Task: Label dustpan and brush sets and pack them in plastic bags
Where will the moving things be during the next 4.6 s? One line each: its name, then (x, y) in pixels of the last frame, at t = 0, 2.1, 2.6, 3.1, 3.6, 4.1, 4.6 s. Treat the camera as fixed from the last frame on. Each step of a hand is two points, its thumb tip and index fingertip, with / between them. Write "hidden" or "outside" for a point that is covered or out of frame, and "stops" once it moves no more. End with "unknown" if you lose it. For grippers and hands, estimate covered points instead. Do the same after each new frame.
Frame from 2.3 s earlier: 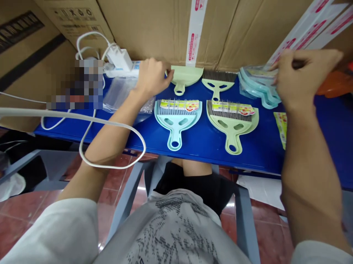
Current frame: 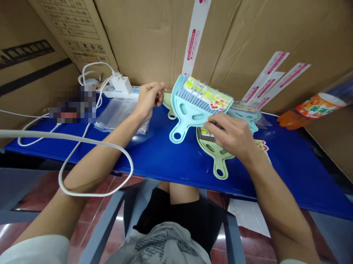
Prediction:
light blue dustpan and brush set: (197, 105) (217, 107) (219, 106) (228, 101) (224, 109) (212, 131) (202, 137)
clear plastic bag: (118, 115) hidden hidden hidden (184, 133) (185, 159) (189, 160)
right hand: (213, 124)/(203, 131) (237, 97)/(234, 105) (239, 96)/(235, 104) (250, 92)/(243, 97) (249, 92)/(241, 95) (219, 113)/(219, 118) (206, 119)/(208, 123)

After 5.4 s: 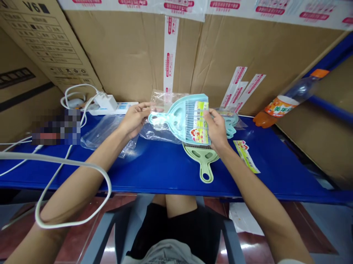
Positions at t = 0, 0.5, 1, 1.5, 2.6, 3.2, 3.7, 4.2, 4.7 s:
light blue dustpan and brush set: (185, 119) (187, 119) (184, 118) (180, 114) (183, 116) (183, 117) (181, 113) (186, 126) (182, 120)
clear plastic bag: (164, 117) (170, 119) (172, 119) (174, 116) (180, 117) (180, 118) (182, 115) (184, 129) (187, 122)
left hand: (157, 108)/(157, 106) (161, 109)/(158, 114) unknown
right hand: (203, 109)/(202, 113) (206, 110)/(206, 110) (207, 110)/(207, 110) (195, 118)/(196, 108) (192, 126)/(193, 107) (194, 123)/(194, 103) (203, 112)/(209, 98) (207, 111)/(207, 107) (214, 104)/(210, 107)

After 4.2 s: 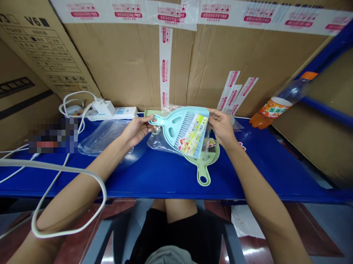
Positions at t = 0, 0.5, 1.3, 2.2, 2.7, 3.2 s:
light blue dustpan and brush set: (183, 130) (179, 124) (177, 117) (177, 119) (178, 120) (181, 121)
clear plastic bag: (181, 132) (183, 125) (183, 119) (184, 121) (185, 122) (187, 123)
left hand: (154, 116)/(153, 117) (149, 113)/(150, 114) (147, 111)/(148, 112) (150, 111)/(149, 113) (150, 111)/(149, 113) (151, 113)/(152, 116)
right hand: (202, 114)/(202, 111) (208, 107)/(206, 110) (200, 113)/(204, 104) (199, 118)/(192, 112) (199, 130)/(192, 114) (206, 107)/(198, 112)

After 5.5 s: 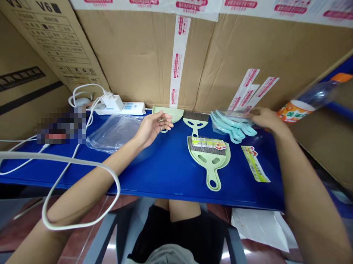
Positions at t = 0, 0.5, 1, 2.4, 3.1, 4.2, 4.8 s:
light blue dustpan and brush set: hidden (232, 120) (241, 122) stops
light green dustpan and brush set: (210, 155) (210, 155) (208, 155) (194, 139) (191, 129) (197, 134) (215, 118)
clear plastic bag: (113, 133) (113, 133) (113, 133) (113, 133) (113, 133) (113, 133) (123, 135)
left hand: (165, 108)/(170, 118) (167, 110)/(170, 119) (204, 188)/(217, 187) (171, 143)/(174, 128) (172, 138)/(174, 123) (177, 142)/(180, 122) (129, 133)/(116, 126)

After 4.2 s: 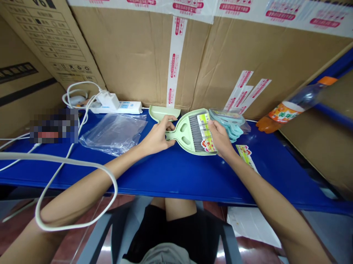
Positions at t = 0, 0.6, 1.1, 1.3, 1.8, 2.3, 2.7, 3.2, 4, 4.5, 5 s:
light green dustpan and brush set: (192, 133) (211, 118) (209, 120) (213, 118) (197, 138) (188, 149) (201, 124) (198, 126) (195, 122) (196, 125) (192, 119)
clear plastic bag: (114, 133) (120, 133) (114, 131) (133, 142) (153, 162) (170, 174) (174, 122) (183, 127) (187, 124) (188, 127) (200, 121)
left hand: (173, 141)/(177, 121) (125, 132)/(112, 124) (119, 115)/(117, 115) (144, 129)/(142, 127) (171, 150)/(168, 149) (185, 160)/(186, 149) (130, 88)/(141, 101) (177, 129)/(175, 116) (165, 118)/(168, 120) (165, 117)/(166, 122) (158, 111)/(160, 115)
right hand: (206, 119)/(205, 128) (226, 111)/(223, 116) (227, 110)/(222, 116) (230, 109)/(224, 115) (207, 120)/(206, 128) (192, 134)/(196, 140) (215, 115)/(212, 124) (215, 116)/(212, 126) (223, 109)/(204, 118) (221, 116)/(214, 119) (221, 118)/(219, 114)

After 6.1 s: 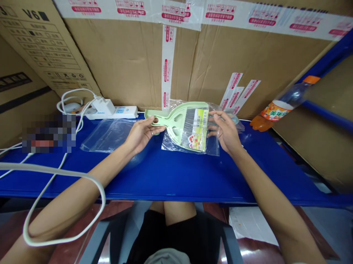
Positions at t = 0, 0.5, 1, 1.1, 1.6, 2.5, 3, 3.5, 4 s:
light green dustpan and brush set: (184, 126) (189, 134) (186, 129) (184, 124) (187, 122) (210, 117) (219, 117) (226, 117) (225, 115)
clear plastic bag: (190, 128) (193, 137) (191, 132) (191, 126) (194, 123) (213, 117) (221, 115) (228, 113) (226, 111)
left hand: (154, 117)/(157, 120) (161, 121)/(162, 125) (157, 119)/(158, 121) (154, 116)/(156, 120) (158, 116)/(160, 120) (168, 120)/(175, 125) (166, 120)/(173, 128) (165, 122)/(172, 129) (157, 128)/(158, 132)
right hand: (212, 114)/(210, 114) (210, 118)/(214, 120) unknown

